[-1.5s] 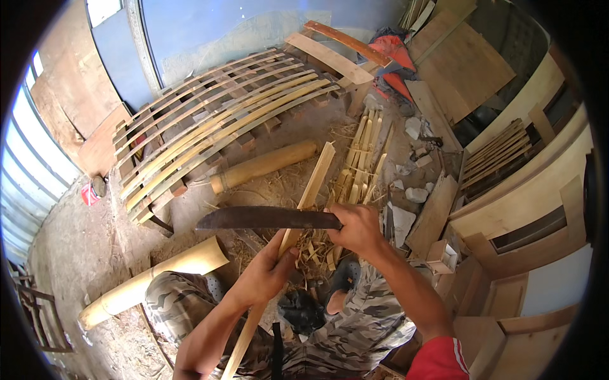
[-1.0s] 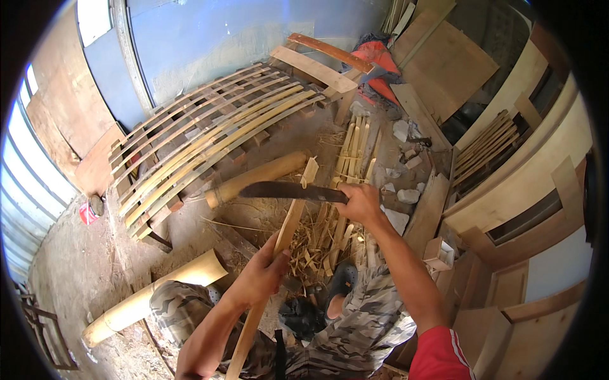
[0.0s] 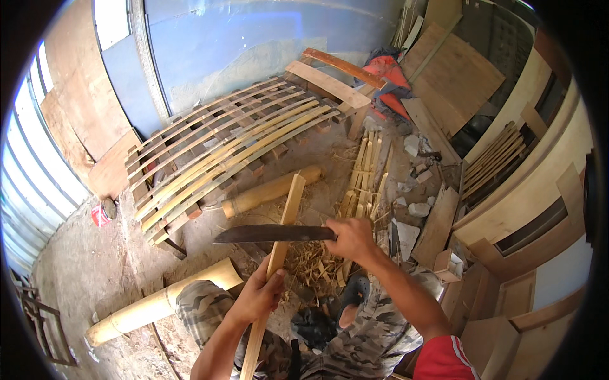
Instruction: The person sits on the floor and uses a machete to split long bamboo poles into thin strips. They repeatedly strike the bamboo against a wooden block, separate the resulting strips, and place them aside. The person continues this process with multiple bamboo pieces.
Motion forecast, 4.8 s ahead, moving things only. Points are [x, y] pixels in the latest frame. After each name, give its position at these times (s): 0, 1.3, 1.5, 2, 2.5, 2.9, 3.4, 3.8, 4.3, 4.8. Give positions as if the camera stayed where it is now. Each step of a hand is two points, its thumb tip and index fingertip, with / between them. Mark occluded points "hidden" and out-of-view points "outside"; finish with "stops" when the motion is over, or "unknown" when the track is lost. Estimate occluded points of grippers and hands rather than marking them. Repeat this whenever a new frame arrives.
dark-bladed machete: [288, 233] [324, 182] [287, 248] [349, 161] [308, 177] [306, 179] [356, 149] [349, 154] [306, 181] [342, 158]
long flat bamboo strip: [272, 275] [276, 280] [278, 273] [280, 273] [283, 256] [278, 257] [276, 264] [264, 236] [273, 240] [303, 229]
left hand: [284, 271]/[283, 252] [288, 280]/[289, 267] [289, 272]/[288, 253] [292, 270]/[293, 262] [287, 232]/[297, 254] [276, 237]/[287, 244] [275, 244]/[285, 255] [278, 145]/[284, 171] [277, 151]/[286, 167] [284, 327]/[287, 321]
right hand: [326, 238]/[331, 231] [348, 208]/[351, 211] [329, 243]/[332, 233] [354, 191]/[358, 196] [339, 207]/[346, 204] [335, 209]/[343, 203] [355, 174]/[360, 179] [331, 175]/[328, 186] [281, 212]/[282, 214] [314, 171]/[311, 177]

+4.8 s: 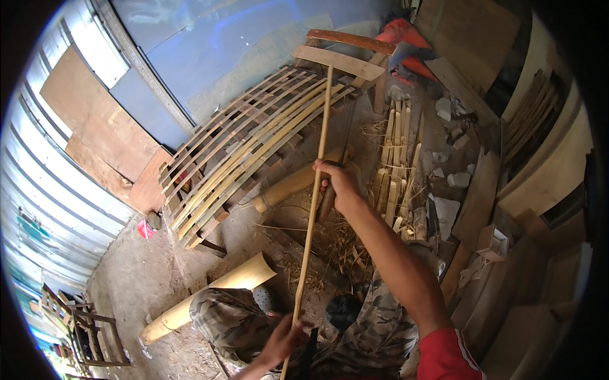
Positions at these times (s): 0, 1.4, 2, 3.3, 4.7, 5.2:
dark-bladed machete: [344, 142] [373, 153] [359, 181] [331, 193] [280, 239] [349, 190]
long flat bamboo strip: [311, 223] [292, 204] [289, 210] [300, 190] [179, 279] [200, 287]
left hand: [297, 321]/[304, 314] [286, 267]/[293, 263] [290, 271]/[293, 256] [311, 238]/[313, 244] [177, 263]/[191, 270] [188, 278]/[205, 284]
right hand: [317, 161]/[316, 168] [357, 156]/[357, 158] [341, 186]/[342, 190] [328, 215]/[330, 219] [298, 265]/[313, 266] [338, 225]/[337, 232]

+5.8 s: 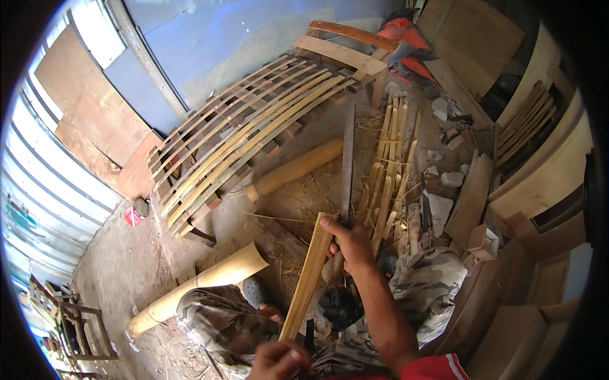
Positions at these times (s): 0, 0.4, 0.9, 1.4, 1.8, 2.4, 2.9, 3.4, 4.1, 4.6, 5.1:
dark-bladed machete: [347, 180] [332, 163] [299, 248] [308, 225] [304, 253] [334, 164] [307, 213] [307, 209] [330, 168] [370, 149] [295, 283]
long flat bamboo strip: [287, 337] [289, 312] [289, 308] [293, 306] [295, 304] [292, 306] [292, 310] [293, 308] [294, 306] [316, 288] [303, 285]
left hand: [291, 347]/[302, 342] [305, 272]/[315, 277] [312, 268]/[312, 264] [317, 266]/[316, 265] [315, 262]/[314, 268] [313, 274]/[310, 286] [316, 269]/[314, 277] [315, 268]/[314, 277] [296, 252]/[320, 268] [319, 300]/[328, 290] [309, 290]/[314, 287]
right hand: [326, 218]/[328, 224] [325, 215]/[332, 223] [339, 253]/[343, 243] [345, 236]/[347, 227] [342, 232]/[347, 224] [362, 204]/[366, 198] [345, 236]/[350, 227] [346, 227]/[350, 220] [330, 216]/[335, 228] [354, 188]/[356, 203] [336, 278]/[339, 267]

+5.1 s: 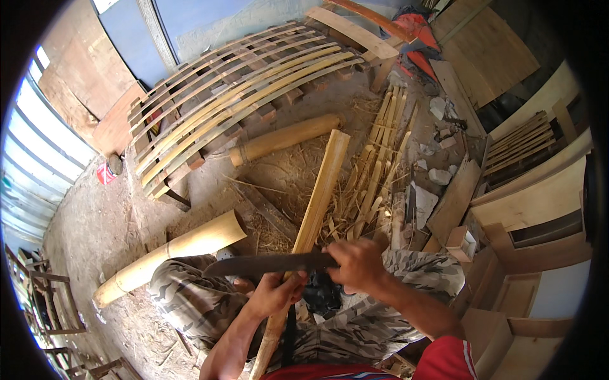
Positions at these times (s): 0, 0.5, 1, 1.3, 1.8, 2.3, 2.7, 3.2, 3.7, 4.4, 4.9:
dark-bladed machete: [285, 262] [294, 245] [303, 209] [307, 193] [315, 176] [339, 143] [381, 128] [341, 164] [339, 146] [309, 198] [313, 213]
long flat bamboo strip: [296, 266] [297, 263] [301, 259] [299, 260] [299, 260] [300, 257] [290, 257] [306, 254] [303, 255] stops
left hand: [303, 271]/[307, 269] [318, 285]/[313, 259] [319, 281]/[314, 254] [319, 281]/[313, 251] [319, 279]/[312, 249] [316, 283]/[311, 254] [308, 266]/[307, 253] [310, 259]/[309, 258] [305, 258]/[305, 260] [310, 259]/[305, 261] [311, 261]/[305, 260]
right hand: [330, 260]/[335, 249] [337, 244]/[340, 234] [342, 226]/[347, 217] [346, 219]/[349, 212] [348, 201]/[351, 195] [359, 185]/[364, 183] [393, 164]/[398, 173] [377, 190]/[382, 187] [371, 178]/[376, 178] [353, 202]/[358, 191] [361, 199]/[363, 194]

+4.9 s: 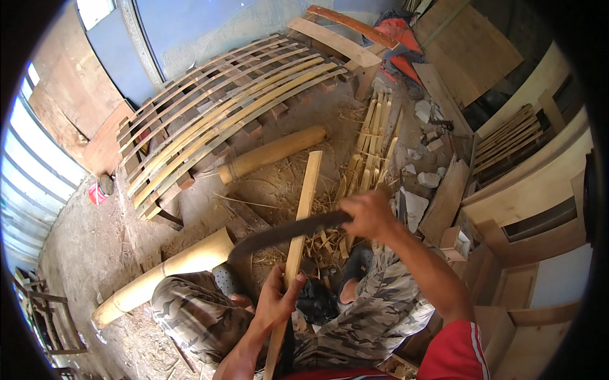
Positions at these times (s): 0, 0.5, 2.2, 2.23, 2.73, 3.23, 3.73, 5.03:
dark-bladed machete: [303, 227] [319, 167] [307, 239] [304, 254] [319, 196] [308, 232] [334, 166] [363, 135]
long flat bamboo strip: [292, 269] [292, 267] [293, 270] [294, 266] [296, 269] [299, 267] [301, 273] [317, 267]
left hand: [304, 274]/[298, 273] [304, 274]/[299, 273] [307, 281]/[296, 273] [308, 280]/[296, 271] [311, 279]/[299, 272] [314, 281]/[300, 274] [314, 286]/[297, 277] [300, 284]/[310, 295]
right hand: [349, 210]/[351, 206] [363, 187]/[366, 184] [352, 237]/[351, 228] [346, 244]/[346, 236] [357, 216]/[362, 208] [351, 223]/[355, 216] [364, 205]/[368, 196] [347, 188]/[353, 201]

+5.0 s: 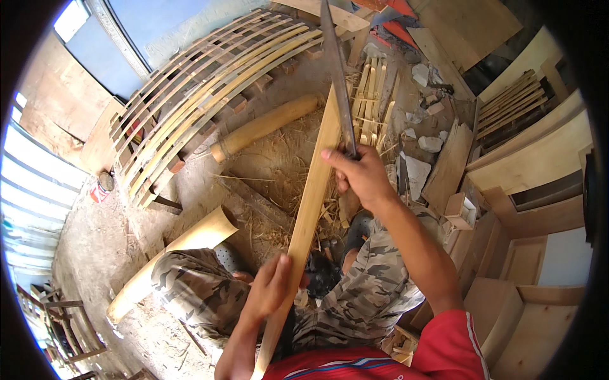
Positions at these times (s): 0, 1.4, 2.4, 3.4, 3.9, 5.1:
dark-bladed machete: [341, 95] [279, 243] [294, 200] [296, 223] [302, 200] [358, 135]
long flat bamboo strip: [303, 237] [278, 225] [280, 223] [292, 221] [299, 225] [302, 227]
left hand: [287, 256]/[301, 268] [279, 261]/[281, 261] [281, 271]/[282, 270] [288, 273]/[290, 270] [294, 279]/[294, 279] [289, 294]/[291, 290]
right hand: [327, 152]/[337, 165] [323, 233]/[327, 223] [334, 209]/[337, 203] [340, 222]/[342, 214] [347, 213]/[350, 206] [379, 171]/[381, 169]

